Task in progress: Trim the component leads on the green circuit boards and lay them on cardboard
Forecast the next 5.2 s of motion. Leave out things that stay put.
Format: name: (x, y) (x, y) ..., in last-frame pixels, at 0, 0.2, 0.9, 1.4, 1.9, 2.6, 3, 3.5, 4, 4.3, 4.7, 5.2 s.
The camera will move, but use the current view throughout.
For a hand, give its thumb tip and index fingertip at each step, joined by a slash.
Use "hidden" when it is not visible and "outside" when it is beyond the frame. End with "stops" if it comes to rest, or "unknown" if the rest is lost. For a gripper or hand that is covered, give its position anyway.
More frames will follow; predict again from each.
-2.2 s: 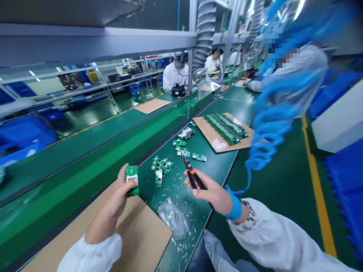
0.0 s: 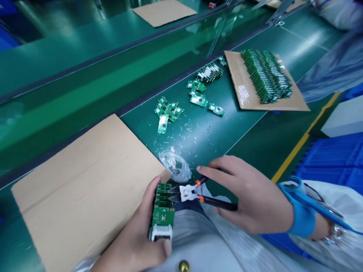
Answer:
black and orange side cutters: (201, 193) (196, 200) (187, 199) (186, 195) (196, 196) (199, 199) (196, 198) (193, 196) (199, 202) (203, 191) (200, 202) (201, 198)
stack of green circuit boards: (163, 213) (160, 216) (158, 216) (159, 211) (164, 215) (167, 220) (166, 218) (169, 216) (180, 226) (173, 218) (170, 227) (169, 227)
left hand: (172, 238)/(159, 177) (173, 251)/(151, 176) (164, 245)/(149, 177) (167, 228)/(146, 176) (173, 234)/(146, 177) (178, 238)/(147, 180) (178, 238)/(147, 179) (178, 231)/(150, 178) (191, 233)/(172, 194) (186, 244)/(167, 183) (189, 260)/(158, 179) (188, 267)/(158, 181)
right hand: (216, 197)/(198, 170) (211, 198)/(194, 173) (205, 188)/(191, 177) (208, 185)/(191, 172) (211, 181)/(196, 173) (211, 190)/(197, 176) (208, 188)/(195, 178) (207, 186)/(193, 176) (214, 199)/(198, 188) (215, 194)/(201, 174) (217, 196)/(196, 180) (215, 193)/(199, 176)

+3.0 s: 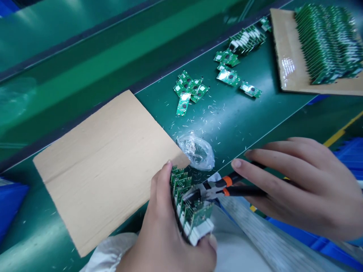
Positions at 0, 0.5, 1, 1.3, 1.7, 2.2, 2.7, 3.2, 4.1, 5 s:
black and orange side cutters: (227, 187) (223, 185) (227, 192) (235, 181) (234, 193) (236, 188) (224, 183) (221, 181) (226, 180) (223, 178)
stack of green circuit boards: (190, 206) (191, 203) (202, 214) (196, 205) (196, 216) (194, 215) (197, 214) (197, 211) (194, 215) (197, 216)
left hand: (203, 227)/(166, 162) (201, 220)/(168, 162) (223, 226)/(189, 180) (215, 236)/(185, 168) (217, 252)/(181, 162) (215, 258)/(180, 165) (213, 246)/(179, 161) (213, 231)/(181, 167) (181, 195)/(184, 170) (212, 262)/(181, 166)
right hand: (242, 178)/(230, 165) (240, 176)/(226, 163) (248, 191)/(226, 177) (251, 185)/(234, 162) (256, 188)/(232, 167) (254, 185)/(236, 164) (238, 181)/(227, 160) (237, 185)/(224, 165) (247, 174)/(231, 159) (240, 178)/(226, 158)

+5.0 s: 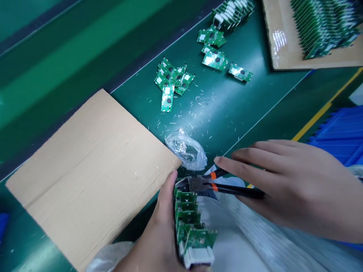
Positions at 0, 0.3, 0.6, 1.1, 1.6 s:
black and orange side cutters: (214, 182) (226, 175) (220, 180) (215, 179) (209, 177)
stack of green circuit boards: (191, 226) (188, 224) (186, 221) stops
left hand: outside/(172, 171) (178, 211)/(165, 172) (204, 246)/(170, 176) (212, 256)/(169, 175) (173, 208)/(149, 170)
right hand: (233, 181)/(217, 160) (244, 175)/(228, 152) (241, 175)/(222, 155) (235, 172)/(217, 155) (232, 173)/(214, 157)

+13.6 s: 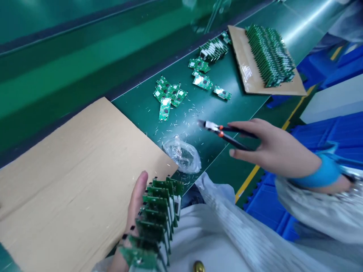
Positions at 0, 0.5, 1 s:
black and orange side cutters: (223, 132) (172, 155) hidden
right hand: (225, 147)/(226, 126) (156, 224)/(144, 224) unknown

